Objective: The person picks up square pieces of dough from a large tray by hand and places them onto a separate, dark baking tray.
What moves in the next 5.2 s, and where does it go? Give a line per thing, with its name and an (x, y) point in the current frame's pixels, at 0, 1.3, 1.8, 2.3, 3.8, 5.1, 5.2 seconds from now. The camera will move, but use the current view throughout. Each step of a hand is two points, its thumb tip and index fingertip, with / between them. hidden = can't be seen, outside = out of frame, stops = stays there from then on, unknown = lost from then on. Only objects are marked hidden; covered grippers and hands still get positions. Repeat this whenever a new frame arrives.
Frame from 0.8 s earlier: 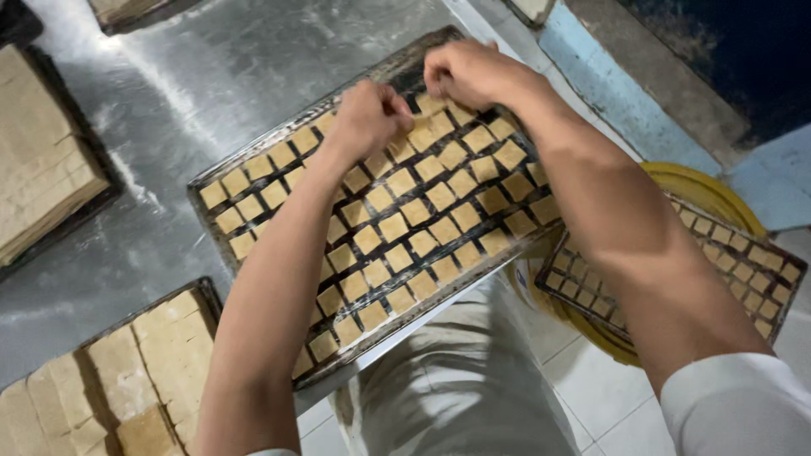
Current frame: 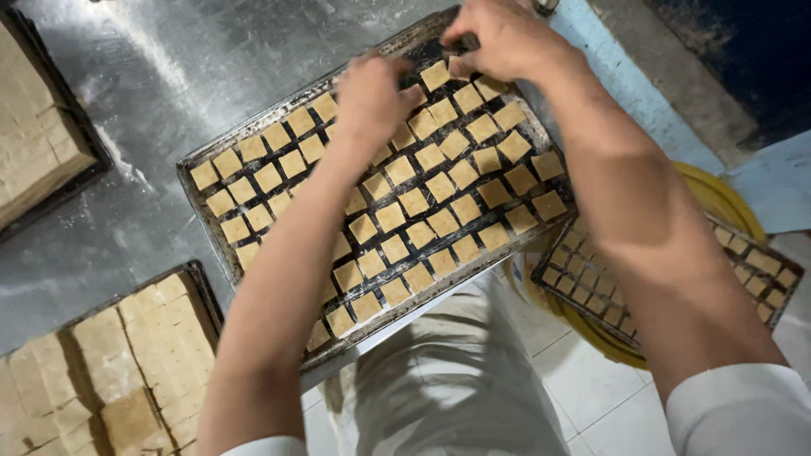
strip of dough squares: hidden outside outside outside (412, 60) hidden hidden
left hand: (417, 97)/(411, 73) outside outside outside (400, 77)/(392, 53) outside outside
right hand: (448, 75)/(443, 48) (128, 420)/(129, 398) outside outside (429, 57)/(425, 31) (524, 254)/(524, 233) (523, 253)/(523, 231)

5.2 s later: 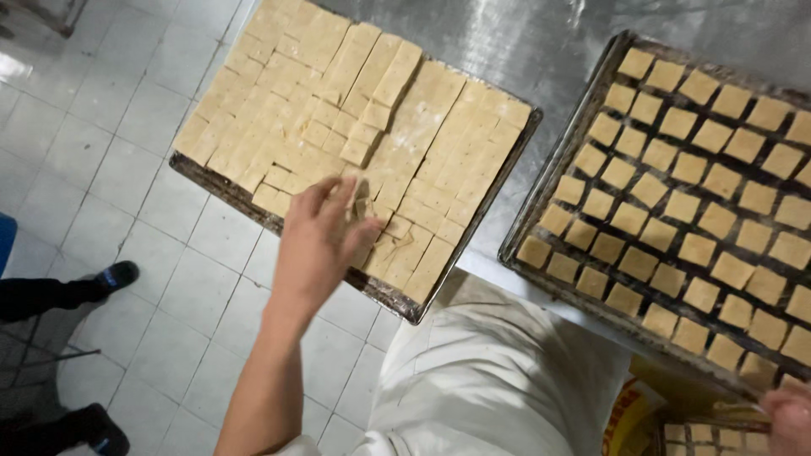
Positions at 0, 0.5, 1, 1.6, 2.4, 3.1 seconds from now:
crumpled dough scrap: (360, 203) (388, 238) hidden hidden (503, 37) (503, 37)
left hand: (363, 216)/(350, 183) (377, 261)/(385, 225) (366, 286)/(390, 255) (491, 22)/(496, 21) (627, 147)/(628, 135) outside
right hand: (760, 384)/(781, 373) (753, 414)/(770, 402) (755, 412)/(767, 406) (778, 413)/(790, 407) outside outside

